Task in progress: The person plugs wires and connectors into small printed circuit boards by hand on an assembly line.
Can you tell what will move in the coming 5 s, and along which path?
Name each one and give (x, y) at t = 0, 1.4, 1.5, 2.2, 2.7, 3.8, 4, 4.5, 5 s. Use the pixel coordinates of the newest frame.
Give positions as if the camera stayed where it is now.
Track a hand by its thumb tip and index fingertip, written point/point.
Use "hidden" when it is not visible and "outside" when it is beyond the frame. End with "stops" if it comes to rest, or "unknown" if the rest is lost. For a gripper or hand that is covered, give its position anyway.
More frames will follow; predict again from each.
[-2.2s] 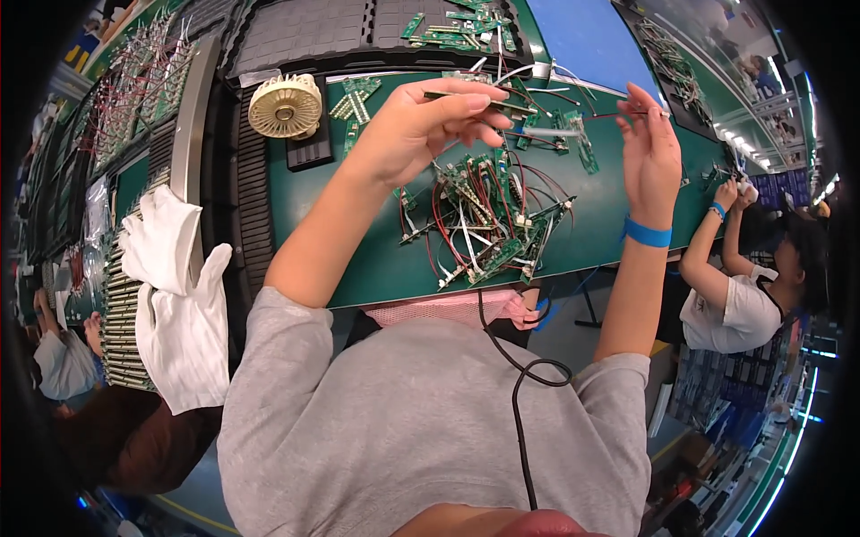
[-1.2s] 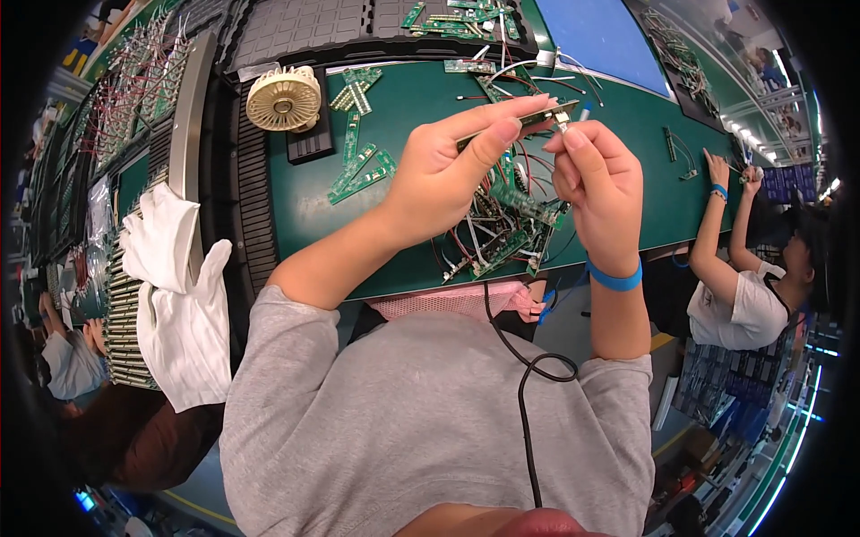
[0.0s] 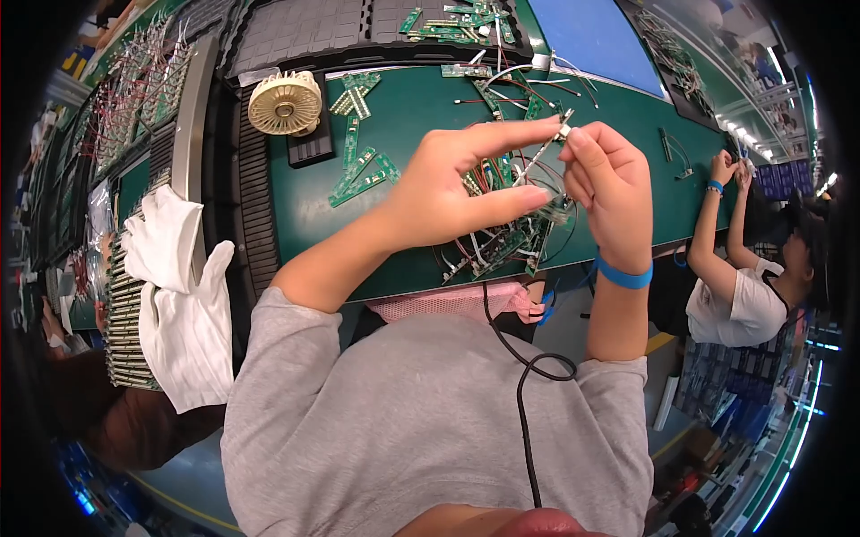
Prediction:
narrow green circuit board: (543, 150) (520, 160) (516, 161) (528, 161) (530, 161) (528, 164) (527, 164) (503, 182) hidden
green circuit board with red wire and white ribbon cable: (554, 211) (551, 227) (551, 225) (551, 224) (544, 221) (539, 220) (538, 222) (534, 235) hidden
tangled pile of wired circuit boards: (500, 223) (500, 223) (500, 223) (500, 223) (500, 223) (500, 223) (500, 223) (500, 223) (518, 220)
left hand: (528, 187)/(549, 124) (527, 180)/(529, 155) (523, 177)/(527, 151) (519, 141)/(522, 134) (520, 144)/(523, 133) (522, 149)/(526, 140) (525, 155)/(526, 141) (500, 168)/(500, 153) (462, 192)/(442, 134)
right hand: (585, 131)/(572, 155) (580, 162)/(569, 154) (575, 162)/(565, 149) (558, 161)/(554, 144) (553, 169)/(554, 149) (548, 173)/(551, 155) (547, 172)/(551, 157) (575, 172)/(577, 156) (551, 214)/(574, 178)

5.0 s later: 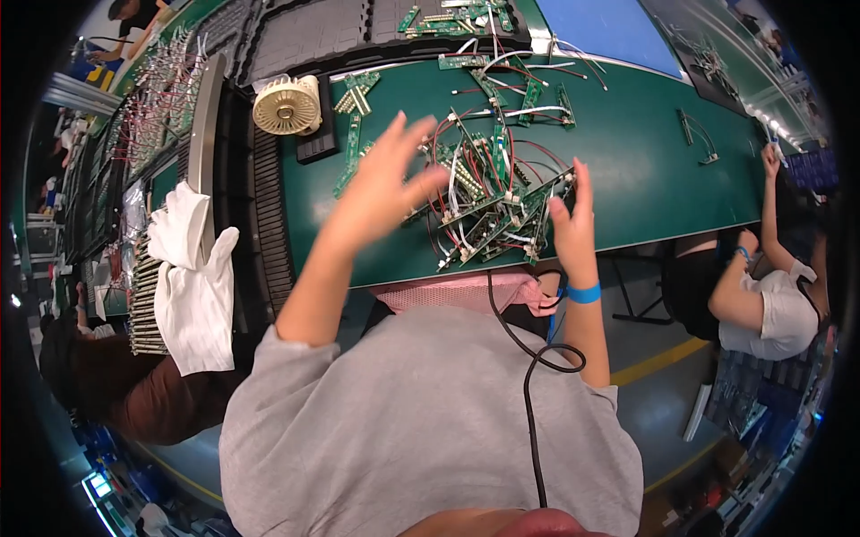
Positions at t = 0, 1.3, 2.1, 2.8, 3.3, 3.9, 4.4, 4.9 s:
tangled pile of wired circuit boards: (494, 201) (665, 174) (695, 124) stops
narrow green circuit board: hidden (412, 174) (412, 174) (400, 158) (486, 87) (476, 131) (477, 125) (488, 145)
green circuit board with red wire and white ribbon cable: hidden (507, 126) (507, 126) (487, 122) (521, 155) (525, 157) hidden hidden
left hand: (446, 178)/(426, 123) (681, 191)/(663, 123) (427, 137)/(433, 112) (391, 168)/(390, 158) (487, 110)/(485, 67) (496, 141)/(508, 122) (487, 142)/(498, 103) (490, 171)/(497, 143)
right hand: (549, 198)/(577, 160) (713, 217)/(706, 208) (553, 209)/(543, 173) (535, 115)/(523, 104) (543, 100)/(526, 96) (520, 108)/(507, 105) (505, 129)/(503, 131) (500, 159)/(511, 167)

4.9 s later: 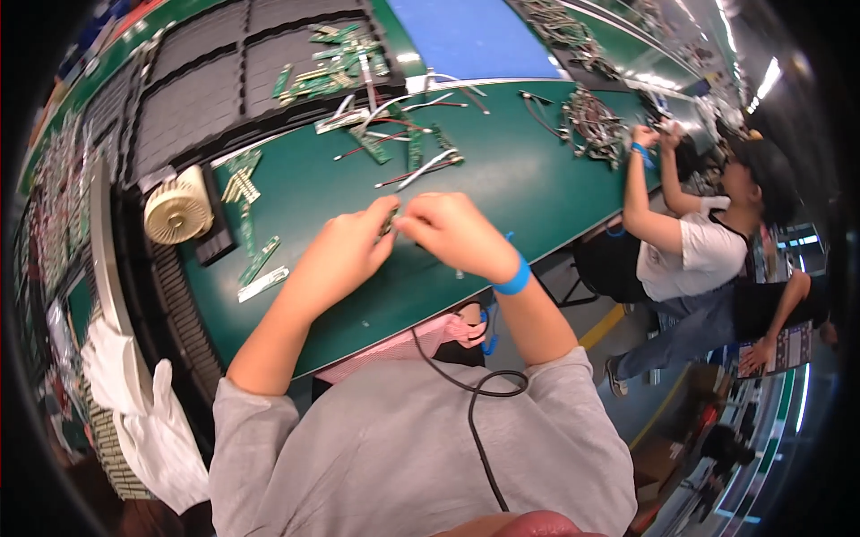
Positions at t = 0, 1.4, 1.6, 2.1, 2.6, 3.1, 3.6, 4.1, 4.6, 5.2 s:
narrow green circuit board: (390, 222) (378, 243) (380, 231) (410, 231) (407, 233) (407, 235) (409, 235) (408, 236) (406, 241) (501, 209)
green circuit board with red wire and white ribbon cable: hidden (432, 234) (427, 228) (442, 203) (452, 211) (452, 214) (452, 213) (452, 216) (463, 222) (554, 233)
left hand: (393, 236)/(395, 206) (391, 221)/(385, 221) (389, 208)/(385, 209) (397, 223)/(403, 212) stops
right hand: (401, 223)/(413, 226) (467, 205)/(453, 193) (459, 210)/(448, 214) (434, 229)/(434, 237) (433, 232)/(432, 239) (433, 234)/(433, 243) (434, 234)/(433, 242) (431, 235)/(433, 245) (424, 247)/(425, 248) (491, 220)/(495, 212)

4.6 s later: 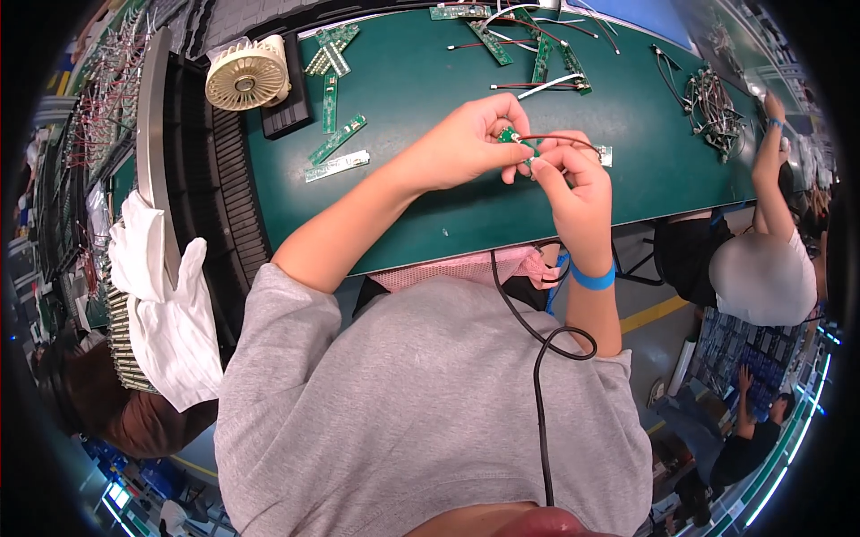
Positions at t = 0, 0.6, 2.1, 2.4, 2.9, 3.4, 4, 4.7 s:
narrow green circuit board: (525, 152) (620, 154) (648, 163) (648, 163) hidden hidden hidden hidden
green circuit board with red wire and white ribbon cable: (583, 153) (659, 199) (683, 109) stops
narrow green circuit board: (337, 165) (337, 165) (556, 112) (555, 131) (534, 182) (534, 131) (546, 131) (548, 130)
green circuit board with red wire and white ribbon cable: (575, 68) (575, 68) (564, 169) (557, 178) (555, 183) (546, 170) (549, 196) (543, 191)
left hand: (534, 153)/(527, 138) (355, 165)/(349, 141) (553, 126)/(563, 101) (544, 140)/(564, 107) (535, 159)/(539, 138) (531, 145)/(538, 123) (541, 111)/(543, 102) (538, 107)/(542, 101)
right hand: (536, 166)/(535, 168) (604, 162)/(608, 155) (573, 124)/(566, 127) (568, 128)/(566, 139) (555, 153)/(553, 154) (580, 127)/(577, 111) (555, 130)/(550, 136) (563, 131)/(555, 137)

